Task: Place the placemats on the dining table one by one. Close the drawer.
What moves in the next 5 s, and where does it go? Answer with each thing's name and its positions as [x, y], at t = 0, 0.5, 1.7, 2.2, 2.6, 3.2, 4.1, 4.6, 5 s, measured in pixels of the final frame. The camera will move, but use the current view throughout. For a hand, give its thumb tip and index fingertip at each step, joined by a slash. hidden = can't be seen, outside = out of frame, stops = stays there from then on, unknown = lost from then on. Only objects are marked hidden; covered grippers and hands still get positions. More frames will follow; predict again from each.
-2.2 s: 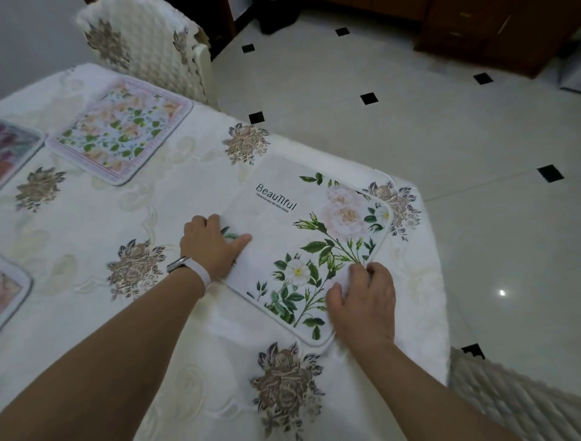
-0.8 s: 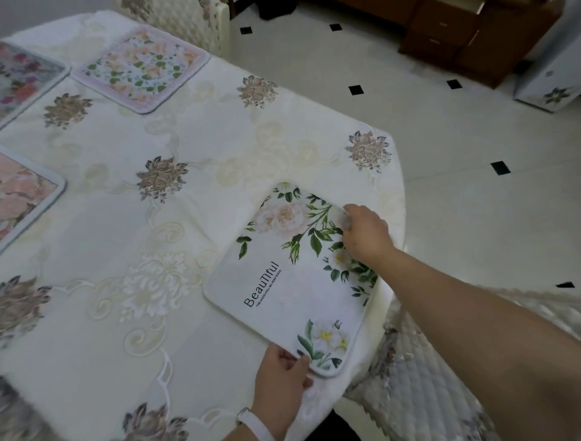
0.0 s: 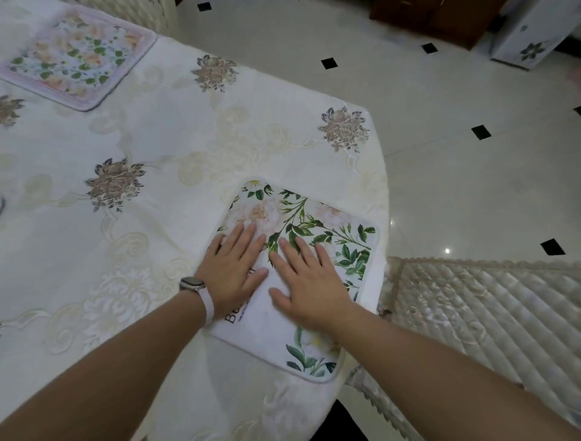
left hand: [265, 266]/[261, 233] [299, 209]/[292, 180] [262, 319]/[257, 286] [268, 229]/[264, 196] [245, 270]/[240, 233] [272, 405]/[277, 377] outside outside outside
right hand: [272, 284]/[274, 248] [305, 221]/[314, 191] [263, 326]/[267, 284] [303, 234]/[315, 203] [312, 278]/[334, 243] [318, 431]/[322, 404] outside outside outside

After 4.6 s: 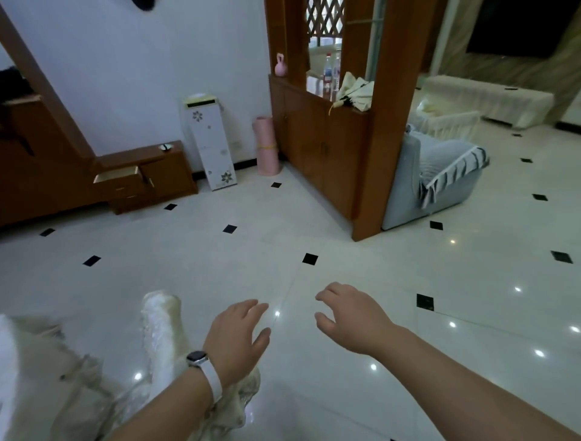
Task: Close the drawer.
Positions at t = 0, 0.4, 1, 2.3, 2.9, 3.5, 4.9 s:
left hand: [267, 332]/[263, 309] [278, 278]/[275, 263] [248, 204]/[244, 195] [216, 163]/[208, 159] [169, 155]/[162, 151] [137, 147]/[130, 145] [72, 140]/[70, 139]
right hand: [315, 310]/[314, 292] [320, 255]/[320, 247] [279, 193]/[281, 192] [240, 146]/[236, 146] [190, 136]/[187, 136] [156, 134]/[153, 135] [93, 130]/[96, 131]

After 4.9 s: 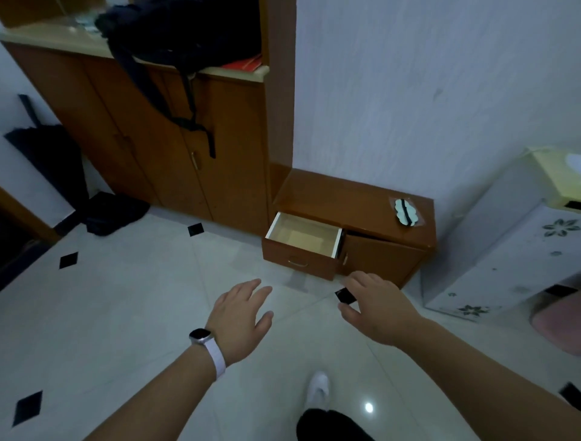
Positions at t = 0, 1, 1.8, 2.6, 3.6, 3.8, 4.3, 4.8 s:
wooden drawer with pale interior: [303, 244] [303, 244] [304, 243] [307, 234] [310, 229] stops
left hand: [269, 312]/[268, 287] [287, 226]/[287, 217] [284, 257]/[288, 243] [289, 244]/[294, 230] [294, 232]/[299, 215] stops
right hand: [339, 302]/[339, 281] [321, 232]/[324, 227] [304, 258]/[306, 249] [309, 243]/[311, 230] [313, 231]/[318, 213] stops

